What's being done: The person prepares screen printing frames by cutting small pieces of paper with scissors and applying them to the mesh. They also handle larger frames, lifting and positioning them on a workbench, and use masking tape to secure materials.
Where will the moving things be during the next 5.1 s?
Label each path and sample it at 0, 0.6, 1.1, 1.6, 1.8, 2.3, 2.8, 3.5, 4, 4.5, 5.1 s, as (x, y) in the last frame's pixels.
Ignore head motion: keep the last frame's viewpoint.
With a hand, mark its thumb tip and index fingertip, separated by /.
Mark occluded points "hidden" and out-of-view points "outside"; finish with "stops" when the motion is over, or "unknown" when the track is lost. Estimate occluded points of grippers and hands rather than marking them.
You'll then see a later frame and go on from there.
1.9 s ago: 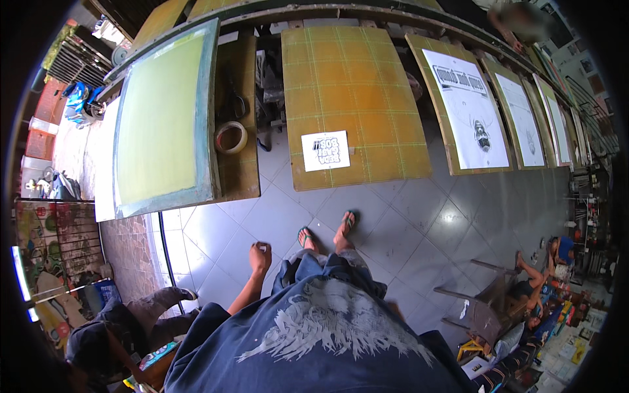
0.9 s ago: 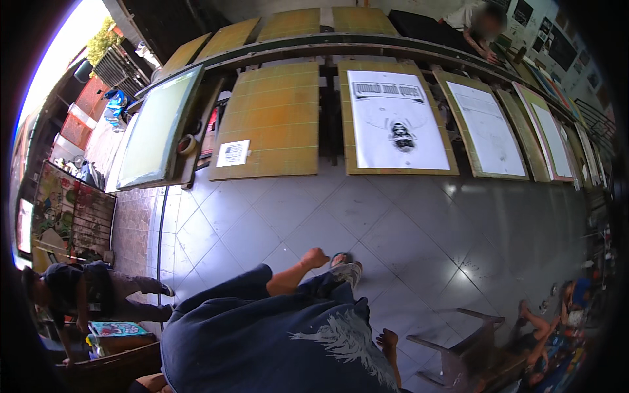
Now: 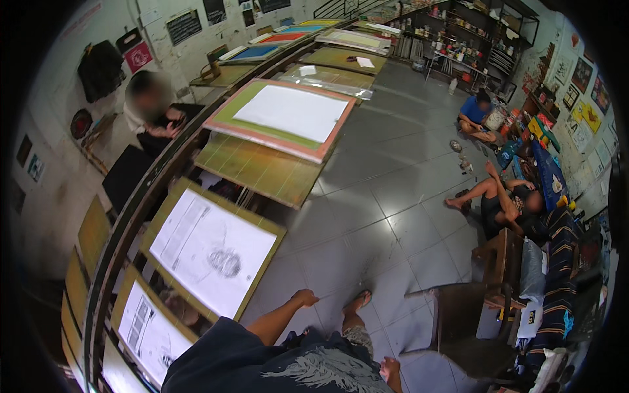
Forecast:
red wooden screen frame with green mesh: (282, 116) (282, 116) (282, 116) (285, 116) (285, 116) (280, 90) (247, 102) (315, 337) outside outside (224, 230)
large white paper sheet: (291, 112) (291, 112) (291, 112) (294, 112) (293, 112) (292, 85) (278, 94) (354, 320) outside outside (216, 274)
left hand: (318, 301)/(309, 302) (335, 245)/(333, 254) (325, 144)/(334, 161) (269, 161)/(269, 180) (266, 156)/(272, 179) (272, 144)/(286, 162) (342, 196)/(272, 305) unknown
right hand: (382, 361)/(382, 359) (420, 269)/(419, 272) (386, 125)/(388, 132) (329, 100)/(329, 99) (324, 102)/(325, 104) (325, 84)/(321, 91) (307, 100)/(283, 117) (298, 208)/(270, 235) (248, 295)/(232, 314) (236, 300)/(220, 300) (357, 135)/(343, 104)

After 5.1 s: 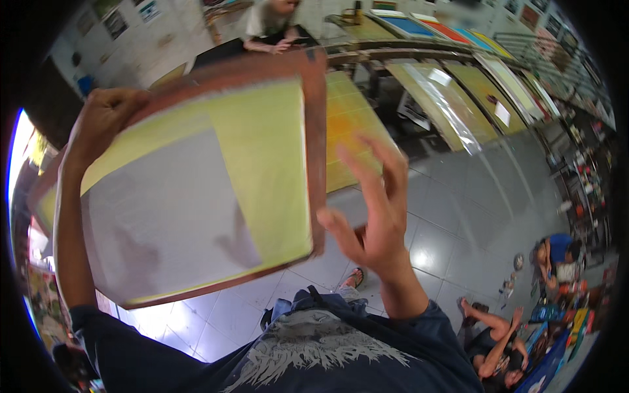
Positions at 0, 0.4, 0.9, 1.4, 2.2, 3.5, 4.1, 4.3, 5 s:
red wooden screen frame with green mesh: (197, 182) (305, 136) (341, 124) (335, 110) (328, 115) (330, 105) stops
large white paper sheet: (162, 211) (274, 152) (341, 112) (331, 94) (323, 98) (325, 88) stops
left hand: (139, 98)/(136, 107) (393, 114)/(367, 94) (389, 73)/(392, 56) (294, 167)/(292, 175) (289, 163)/(280, 169) (177, 366)/(181, 364) (144, 359)/(148, 358) (102, 320)/(106, 320) (83, 240)/(83, 238)
right hand: (312, 212)/(336, 157) (418, 155)/(421, 173) (429, 168)/(420, 189) (420, 135)/(418, 151) (402, 122)/(407, 129) (150, 288)/(147, 281) (110, 293)/(110, 289) (99, 284)/(99, 280) (88, 250)/(90, 247)

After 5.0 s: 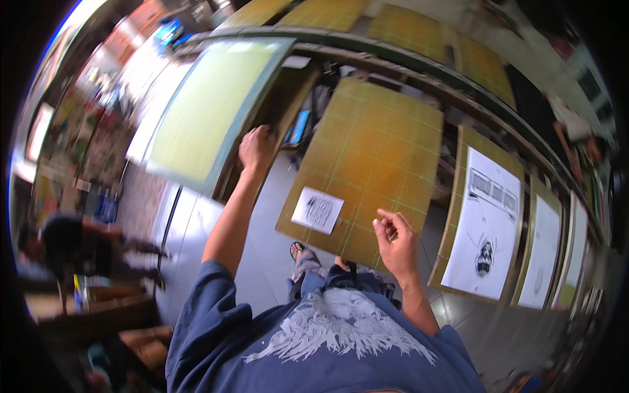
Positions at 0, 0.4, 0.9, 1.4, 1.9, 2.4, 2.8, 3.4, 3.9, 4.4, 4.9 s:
large black scissors: (335, 185) (380, 226) (436, 278) (495, 377) (531, 365) (536, 363) (553, 349) (566, 327) (571, 319) (570, 315) (569, 308)
left hand: (271, 135)/(267, 127) (274, 121)/(267, 108) (413, 267)/(424, 257) (472, 367)/(474, 374) (523, 366)/(518, 373) (562, 306)/(564, 300) (571, 287)/(576, 278) (569, 279)/(570, 276) (574, 271)/(573, 273) (578, 265)/(579, 267) (578, 269)/(579, 269)
right hand: (374, 223)/(379, 215) (374, 259)/(381, 256) (407, 320)/(410, 303) (453, 375)/(450, 360) (509, 370)/(510, 358) (523, 363)/(527, 358) (543, 352)/(544, 348) (558, 331)/(558, 327) (561, 327)/(562, 320) (560, 324)/(560, 318) (558, 321)/(557, 317)

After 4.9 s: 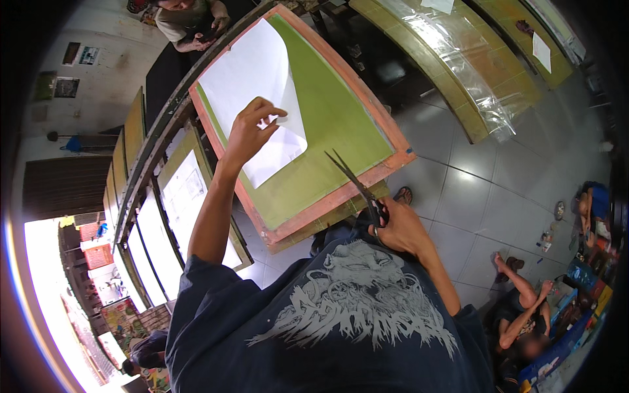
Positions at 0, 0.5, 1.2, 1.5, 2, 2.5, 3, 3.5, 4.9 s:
large black scissors: (362, 191) (341, 180) (332, 175) (333, 175) (333, 173) (331, 171) (331, 170) (329, 167) (324, 161)
left hand: (276, 125)/(283, 115) (303, 112)/(306, 105) (315, 110)/(317, 107) (325, 112)/(327, 109) (334, 111)/(334, 108) stops
right hand: (372, 229)/(383, 213) (349, 216)/(363, 204) (336, 204)/(348, 197) (337, 202)/(349, 200) (337, 202)/(351, 200) (334, 198)/(349, 197) (333, 196)/(347, 194) (332, 194)/(346, 193) (327, 186)/(342, 185)

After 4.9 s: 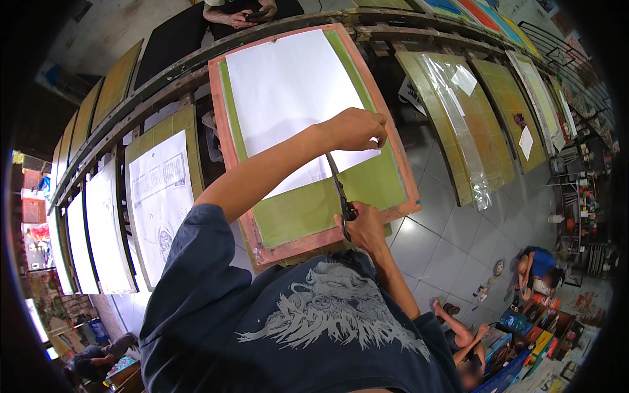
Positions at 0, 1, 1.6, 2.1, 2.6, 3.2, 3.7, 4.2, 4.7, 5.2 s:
large black scissors: (340, 191) (369, 241) (462, 207) (433, 157) (406, 125) (398, 115) (383, 118) (382, 118) (376, 119) (372, 121)
left hand: (373, 147)/(376, 144) (377, 147)/(377, 145) (348, 172)/(344, 176) (356, 155)/(347, 161) (370, 153)/(365, 158) (365, 156)/(363, 163) stops
right hand: (338, 216)/(352, 218) (378, 270)/(380, 253) (476, 232)/(470, 221) (460, 176)/(447, 171) (432, 129)/(421, 132) (426, 117)/(413, 122) (410, 118)/(398, 123) (408, 120)/(401, 121) (402, 120)/(395, 122) (400, 121)/(393, 123)

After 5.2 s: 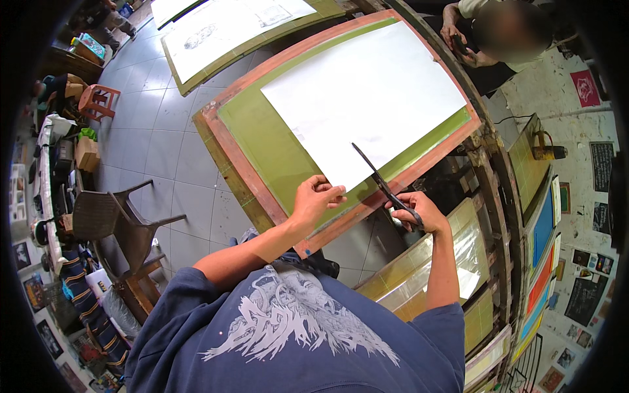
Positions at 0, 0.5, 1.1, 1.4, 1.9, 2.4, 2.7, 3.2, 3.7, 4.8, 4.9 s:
large white paper sheet: (363, 100) (362, 100) (362, 100) (362, 99) (362, 100) (362, 99) (362, 99) (362, 98) (362, 98) (374, 93) (374, 93)
large black scissors: (382, 185) (381, 182) (379, 178) (380, 177) (379, 176) (378, 175) (379, 175) (376, 171) (374, 171) (452, 233) (456, 242)
small white paper piece: hidden hidden hidden hidden hidden hidden hidden hidden (341, 161) (388, 210) (393, 219)
left hand: (343, 186)/(335, 183) (342, 187)/(335, 184) (343, 187)/(335, 183) (343, 187)/(335, 183) (342, 186)/(336, 183) (342, 187)/(335, 183) (342, 187)/(334, 183) (341, 186)/(335, 182) (342, 187)/(335, 183) (369, 234)/(368, 227) (372, 240)/(371, 233)
right hand: (392, 215)/(389, 209) (390, 211)/(388, 206) (386, 206)/(383, 201) (386, 205)/(384, 200) (385, 202)/(382, 197) (384, 201)/(383, 196) (386, 201)/(386, 199) (380, 194)/(383, 195) (378, 192)/(379, 191) (432, 259)/(439, 244) (434, 264)/(443, 252)

